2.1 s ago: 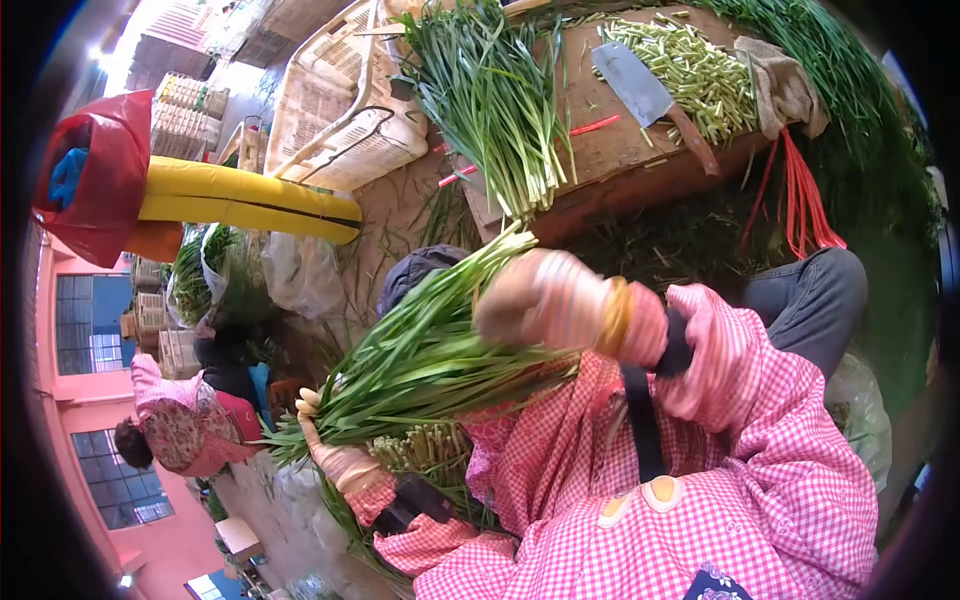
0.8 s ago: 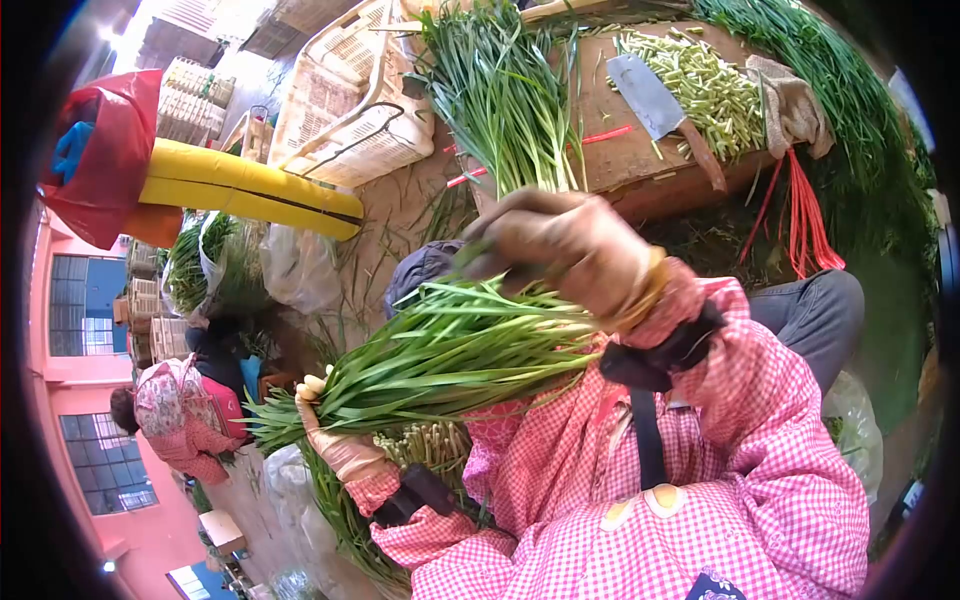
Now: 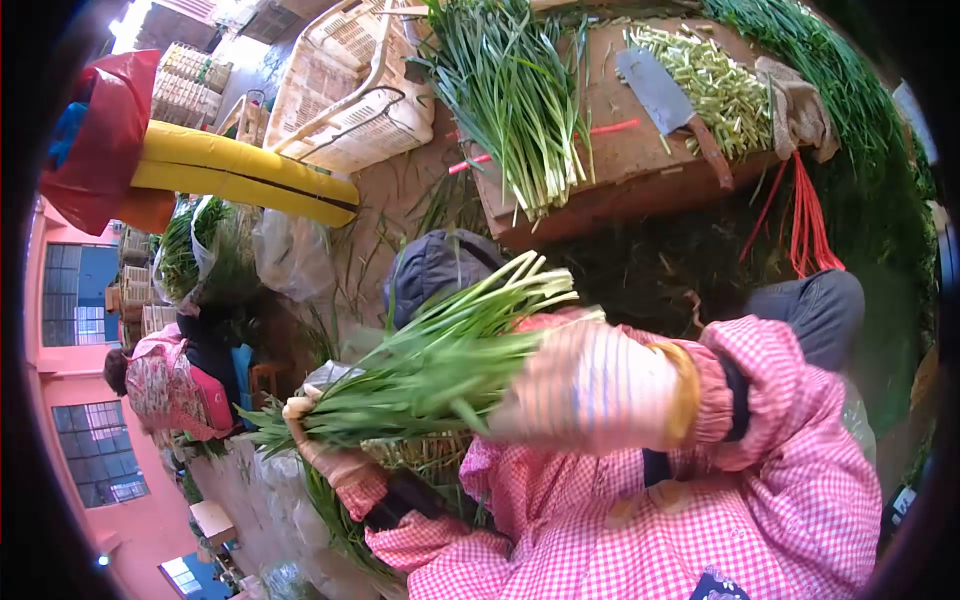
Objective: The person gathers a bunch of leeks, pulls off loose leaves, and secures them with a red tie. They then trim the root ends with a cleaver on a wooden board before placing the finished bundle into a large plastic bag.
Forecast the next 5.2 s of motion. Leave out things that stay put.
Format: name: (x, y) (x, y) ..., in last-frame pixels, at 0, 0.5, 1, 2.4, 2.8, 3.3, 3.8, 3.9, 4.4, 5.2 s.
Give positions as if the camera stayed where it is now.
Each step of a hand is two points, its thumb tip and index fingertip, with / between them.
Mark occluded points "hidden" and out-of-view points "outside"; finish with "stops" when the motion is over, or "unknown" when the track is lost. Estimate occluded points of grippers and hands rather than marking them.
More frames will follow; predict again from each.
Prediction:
bunch of green leeks: (427, 367) (439, 357) (443, 330) (432, 346) (444, 330) (422, 319) (428, 314) (448, 305) (445, 304) (439, 307)
left hand: (286, 415)/(293, 398) (297, 401)/(316, 380) (302, 404)/(329, 376) (305, 395)/(315, 371) (307, 383)/(326, 364) (329, 386)/(334, 364) (331, 386)/(342, 367) (332, 389)/(342, 370) (371, 392)/(353, 379) (361, 393)/(346, 380)
right hand: (527, 396)/(499, 393) (683, 286)/(678, 257) (563, 191)/(554, 186) (570, 149)/(564, 131) (555, 296)/(533, 269) (608, 213)/(598, 207) (600, 295)/(565, 269) (602, 298)/(570, 282) (590, 247)/(575, 258) (557, 289)/(537, 273)

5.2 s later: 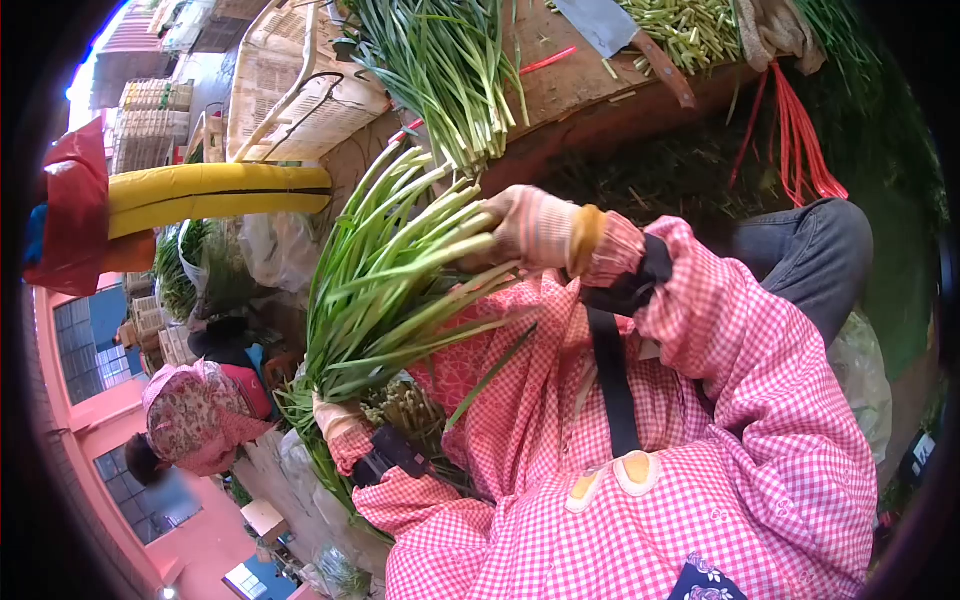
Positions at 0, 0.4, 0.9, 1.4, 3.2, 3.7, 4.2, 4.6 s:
bunch of green leeks: (390, 285) (395, 280) (386, 279) (395, 304) (416, 342) (399, 348) (400, 340) (374, 329)
left hand: (347, 374)/(334, 364) (351, 372)/(341, 359) (297, 364)/(308, 346) (285, 370)/(306, 356) (281, 380)/(282, 371) (264, 386)/(267, 377) (268, 391)/(273, 376) (271, 398)/(276, 373)
right hand: (471, 258)/(451, 243) (542, 210)/(540, 201) (480, 287)/(460, 275) (654, 200)/(658, 198) (648, 153)/(639, 150) (420, 287)/(463, 260) (638, 202)/(646, 188) (426, 270)/(412, 248)

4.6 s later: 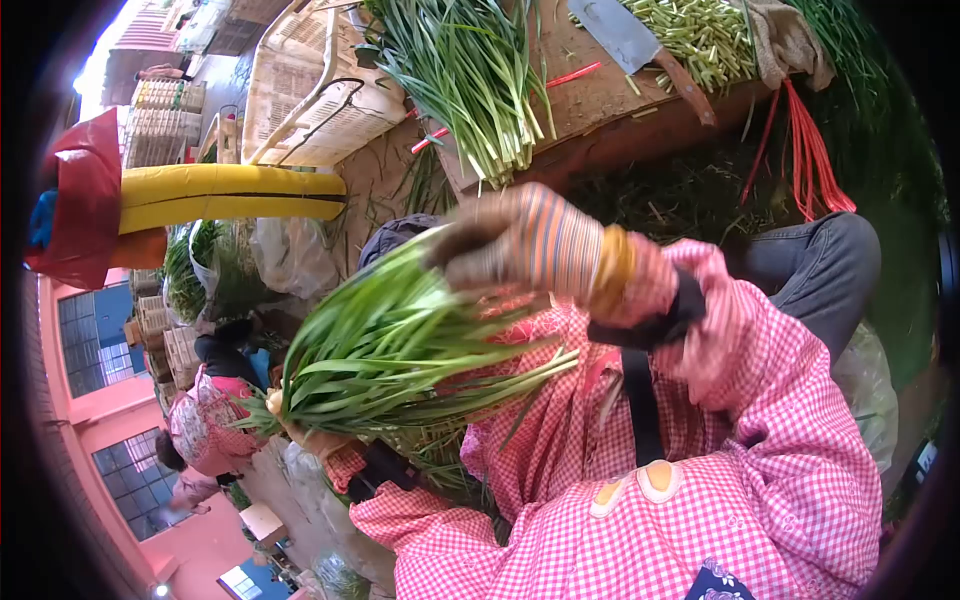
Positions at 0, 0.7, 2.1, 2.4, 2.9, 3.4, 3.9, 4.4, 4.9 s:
bunch of green leeks: (393, 337) (388, 289) (342, 369) (333, 356) (361, 304) (369, 314) (339, 319) (388, 305) (365, 322)
left hand: (279, 404)/(285, 380) (272, 400)/(274, 373) (245, 375)/(243, 369) (239, 357)/(240, 351) (242, 308)/(248, 300) (258, 301)/(265, 289) (245, 310)/(247, 299) (244, 312)/(248, 301) (253, 318)/(258, 306)
right hand: (459, 276)/(442, 253) (475, 238)/(457, 217) (503, 372)/(465, 277) (481, 374)/(452, 287) (475, 297)/(462, 301) (456, 306)/(415, 246) (272, 334)/(279, 339) (512, 330)/(466, 229) (514, 373)/(498, 359)

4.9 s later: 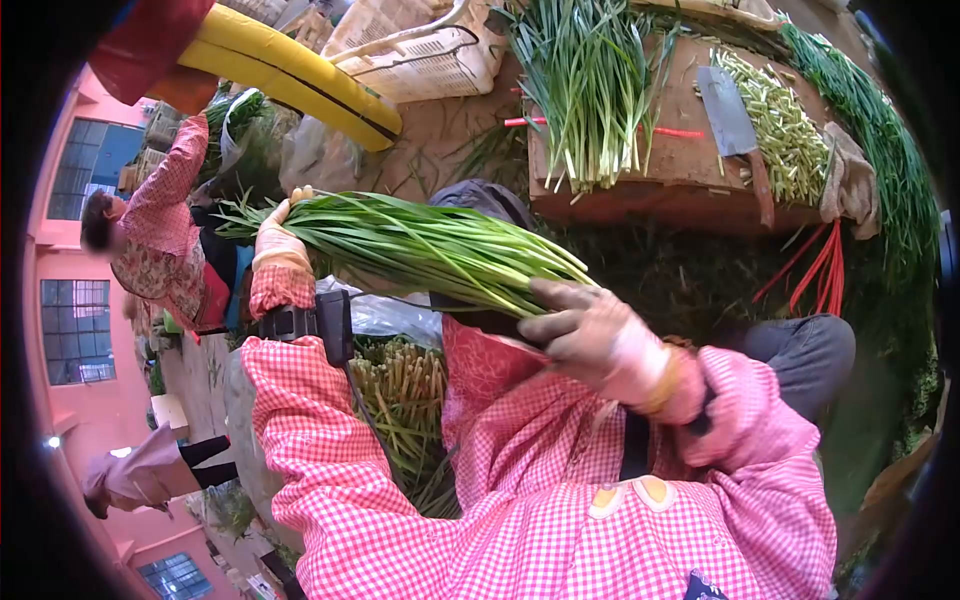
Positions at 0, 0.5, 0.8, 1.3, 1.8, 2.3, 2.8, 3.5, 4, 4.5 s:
bunch of green leeks: (420, 252) (429, 254) (421, 247) (351, 132) (395, 147) (428, 230) (420, 277) (524, 234) (560, 139) (595, 61)
left hand: (284, 201)/(295, 192) (277, 207)/(293, 203) (266, 193)/(282, 188) unknown
right hand: (564, 354)/(555, 336) (703, 310)/(702, 300) (646, 263)/(645, 243) (636, 81)/(530, 43) (558, 207)/(482, 230) (650, 284)/(585, 270) (771, 166)/(760, 152) (706, 286)/(576, 270) (643, 270)/(604, 251) (619, 103)/(606, 100)

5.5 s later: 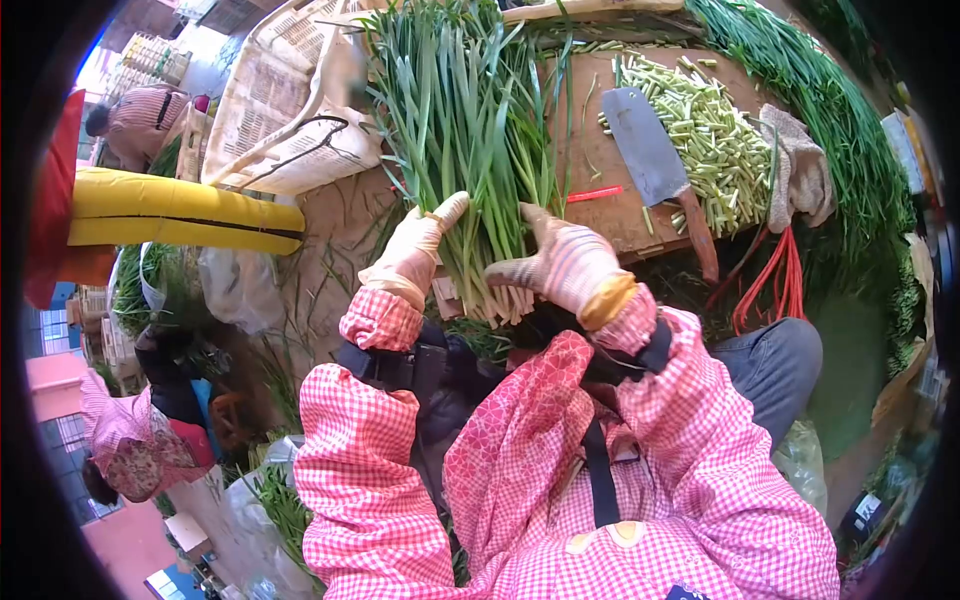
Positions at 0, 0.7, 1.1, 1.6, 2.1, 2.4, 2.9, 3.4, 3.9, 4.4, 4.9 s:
bunch of green leeks: (462, 157) (466, 138) stops
left hand: (460, 195)/(460, 196) (459, 198)/(456, 194) (381, 209)/(404, 220) (393, 238)/(402, 241) (411, 223)/(413, 228) (419, 236)/(426, 239) (400, 299)/(410, 293) (496, 390)/(479, 373) (446, 277)/(447, 280) (405, 300)/(412, 296) (409, 222)/(412, 214)
right hand: (494, 275)/(531, 215) (490, 324)/(487, 318) (501, 384)/(496, 375) (475, 394)/(467, 382) (444, 307)/(432, 293) (419, 232)/(412, 220) (434, 233)/(427, 218) (438, 231)/(435, 219) (438, 224)/(431, 215) (434, 230)/(427, 223) (384, 227)/(367, 213)

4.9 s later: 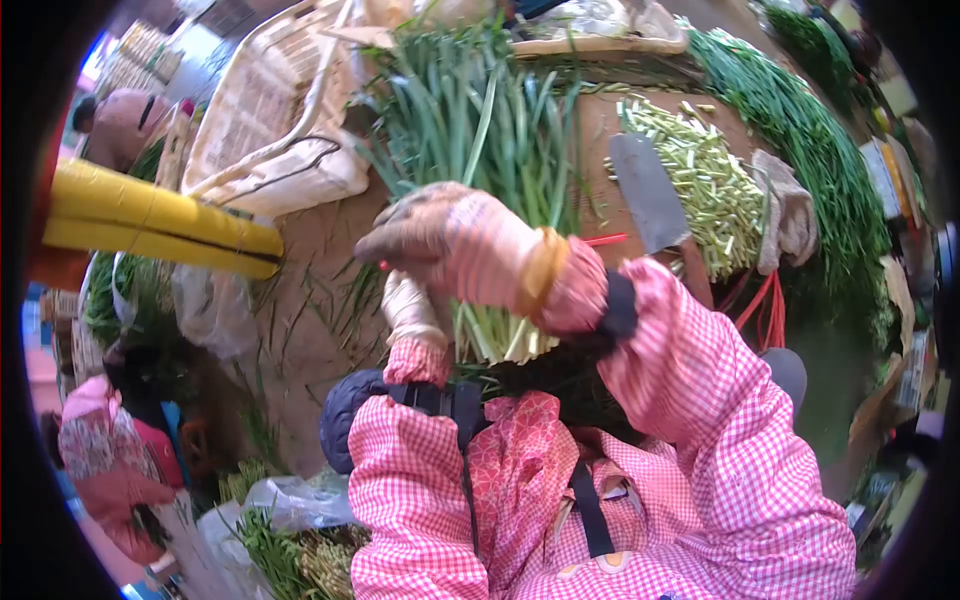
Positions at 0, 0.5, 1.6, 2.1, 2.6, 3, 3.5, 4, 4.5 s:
bunch of green leeks: (480, 157) (480, 157) (480, 157) (480, 157) (480, 157) (483, 196) (488, 194) (462, 199) (449, 191)
pile of trimmed leeks: (510, 165) (510, 165) (510, 165) (510, 165) (510, 165) (508, 194) (510, 192) (478, 189) (465, 182)
red tie: (603, 240) (632, 237) (634, 233) (632, 229) (600, 242) (400, 249) (409, 234) (390, 226) (381, 248)
right hand: (402, 273)/(382, 255) (635, 256)/(623, 252) (677, 394)/(669, 382) (496, 328)/(475, 283) (608, 257)/(611, 248) (594, 253)/(580, 229) (595, 233)/(587, 221) (526, 233)/(504, 198) (427, 277)/(425, 269)

